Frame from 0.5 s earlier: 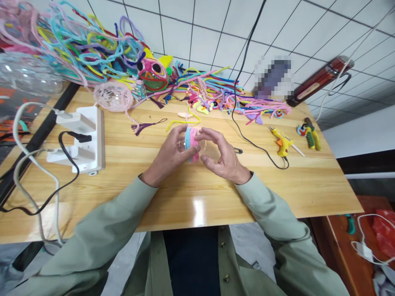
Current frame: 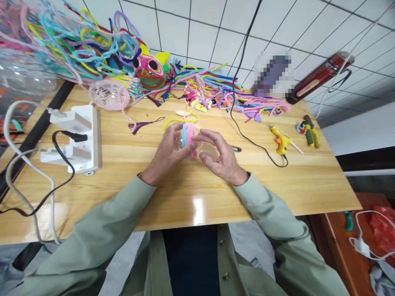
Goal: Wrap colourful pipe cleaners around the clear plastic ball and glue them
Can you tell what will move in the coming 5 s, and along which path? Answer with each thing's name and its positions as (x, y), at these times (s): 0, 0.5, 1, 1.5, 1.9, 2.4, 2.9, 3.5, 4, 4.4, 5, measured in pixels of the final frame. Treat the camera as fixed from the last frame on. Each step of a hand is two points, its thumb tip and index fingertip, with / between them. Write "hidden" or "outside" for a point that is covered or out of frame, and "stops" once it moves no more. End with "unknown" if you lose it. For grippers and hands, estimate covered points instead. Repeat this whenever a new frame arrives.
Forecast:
clear plastic ball wrapped in pink and blue pipe cleaners: (188, 138) (189, 140) (189, 139) (190, 140) (192, 139) (191, 135) (192, 137) (188, 132) (185, 130) (188, 132) (189, 134)
yellow hot glue gun: (281, 140) (281, 140) (281, 140) (281, 140) (281, 140) (284, 140) (285, 138) (269, 102) (233, 118) (227, 121) (222, 123)
right hand: (198, 156)/(198, 131) (200, 153)/(199, 133) (197, 154)/(197, 132) (203, 144)/(202, 135) (201, 142)/(200, 139) (282, 132)/(282, 143) (280, 141)/(286, 145) (253, 123)/(252, 117) (233, 133)/(231, 137) (228, 135)/(227, 137) (225, 137)/(231, 142)

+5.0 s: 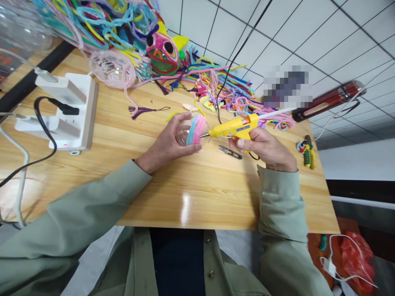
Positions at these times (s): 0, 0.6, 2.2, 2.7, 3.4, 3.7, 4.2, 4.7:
clear plastic ball wrapped in pink and blue pipe cleaners: (194, 132) (194, 132) (192, 133) (193, 134) (194, 135) (197, 136) (198, 138) (201, 142)
yellow hot glue gun: (238, 127) (238, 128) hidden (271, 154) stops
long pink pipe cleaner: hidden hidden hidden (267, 118) (313, 92) (334, 105) (317, 106) (277, 113)

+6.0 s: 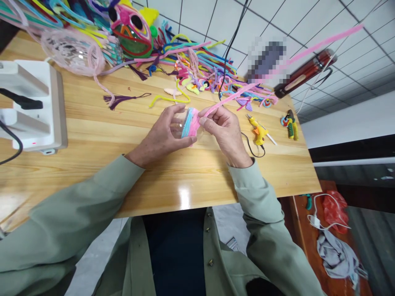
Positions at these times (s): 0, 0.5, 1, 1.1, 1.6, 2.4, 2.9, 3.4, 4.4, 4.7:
clear plastic ball wrapped in pink and blue pipe cleaners: (189, 124) (188, 123) (188, 124) (187, 124) (186, 125) (188, 124) (187, 123) (181, 118) (184, 121) (185, 122)
long pink pipe cleaner: (272, 74) (266, 74) (265, 73) (259, 75) (258, 74) (217, 92) (213, 90) (207, 71) (214, 75) (213, 77)
left hand: (198, 140)/(187, 108) (199, 139)/(187, 108) (197, 135)/(187, 109) (196, 135)/(185, 109) (196, 134)/(182, 109) (194, 135)/(182, 110) (193, 132)/(179, 108) (184, 121)/(176, 100) (188, 124)/(179, 106) (185, 121)/(181, 107)
right hand: (196, 116)/(199, 118) (194, 116)/(199, 118) (193, 118)/(198, 119) (192, 118)/(197, 119) (190, 122)/(194, 119) (194, 114)/(202, 113) (195, 116)/(194, 109) (177, 145)/(184, 97) (179, 140)/(181, 108) (178, 140)/(182, 107)

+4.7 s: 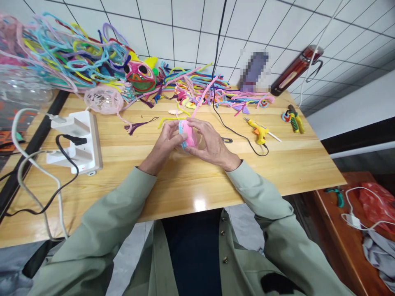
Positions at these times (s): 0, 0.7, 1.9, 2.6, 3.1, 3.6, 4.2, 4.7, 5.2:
long pink pipe cleaner: (203, 97) (202, 97) (208, 114) (208, 102) (204, 116) (200, 115) (203, 119) (207, 116) (223, 104)
left hand: (186, 135)/(183, 124) (189, 137)/(181, 125) (196, 144)/(184, 124) (199, 148)/(187, 126) (193, 142)/(184, 123) (191, 138)/(179, 122) (193, 140)/(179, 122) (199, 146)/(185, 122) (197, 144)/(186, 124)
right hand: (183, 151)/(182, 124) (181, 151)/(180, 126) (195, 123)/(201, 132) (192, 127)/(197, 129) (194, 127)/(200, 129) (189, 142)/(195, 143) (191, 143)/(190, 143) (196, 124)/(203, 131) (195, 123)/(202, 130)

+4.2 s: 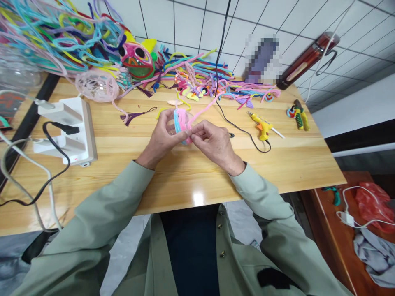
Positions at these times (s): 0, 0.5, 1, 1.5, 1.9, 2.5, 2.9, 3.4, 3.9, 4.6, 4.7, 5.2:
yellow hot glue gun: (263, 127) (263, 127) (263, 127) (263, 127) (263, 127) (263, 127) (263, 127) (263, 127) (263, 127) (267, 124) (281, 115) (235, 104)
long pink pipe cleaner: (204, 110) (210, 108) (227, 94) (238, 81) (213, 113) (210, 115) (208, 116) (212, 115) (211, 115) (214, 116) (213, 112) (188, 106)
left hand: (193, 133)/(179, 113) (199, 139)/(185, 113) (197, 138)/(186, 116) (196, 137)/(186, 117) (191, 129)/(183, 116) (193, 131)/(184, 116) (192, 130)/(183, 116) (192, 137)/(184, 112) (190, 129)/(181, 112) (185, 126)/(186, 115) (184, 125)/(186, 115) (177, 116)/(184, 116)
right hand: (190, 136)/(190, 136) (197, 115)/(204, 124) (196, 114)/(203, 123) (196, 112)/(203, 121) (189, 127)/(197, 126) (191, 131)/(191, 131) (190, 130)/(191, 128) (188, 130)/(192, 128) (193, 131)/(196, 128) (261, 122)/(267, 129) (272, 115)/(278, 124) (226, 121)/(222, 121)

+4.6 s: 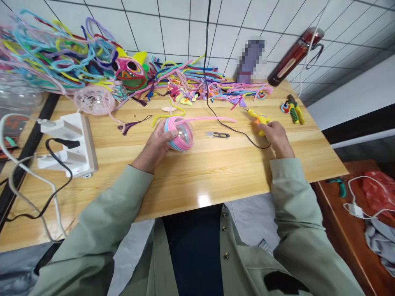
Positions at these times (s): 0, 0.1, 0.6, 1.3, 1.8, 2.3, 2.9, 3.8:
yellow hot glue gun: (261, 122) (273, 112) (223, 107) (233, 108) (218, 121) stops
long pink pipe cleaner: (207, 119) (206, 115) (181, 112) (178, 106) (190, 105) stops
left hand: (179, 131)/(180, 120) (178, 130)/(180, 120) (171, 122)/(178, 122) (165, 120)/(176, 116) (179, 130)/(183, 121) (181, 132)/(184, 122) stops
right hand: (256, 120)/(263, 127) (265, 113)/(272, 121) (216, 123)/(214, 124) (217, 124)/(217, 126) (210, 137)/(207, 138) (209, 136)/(206, 138) (210, 138)/(207, 138) (211, 138)/(210, 140)

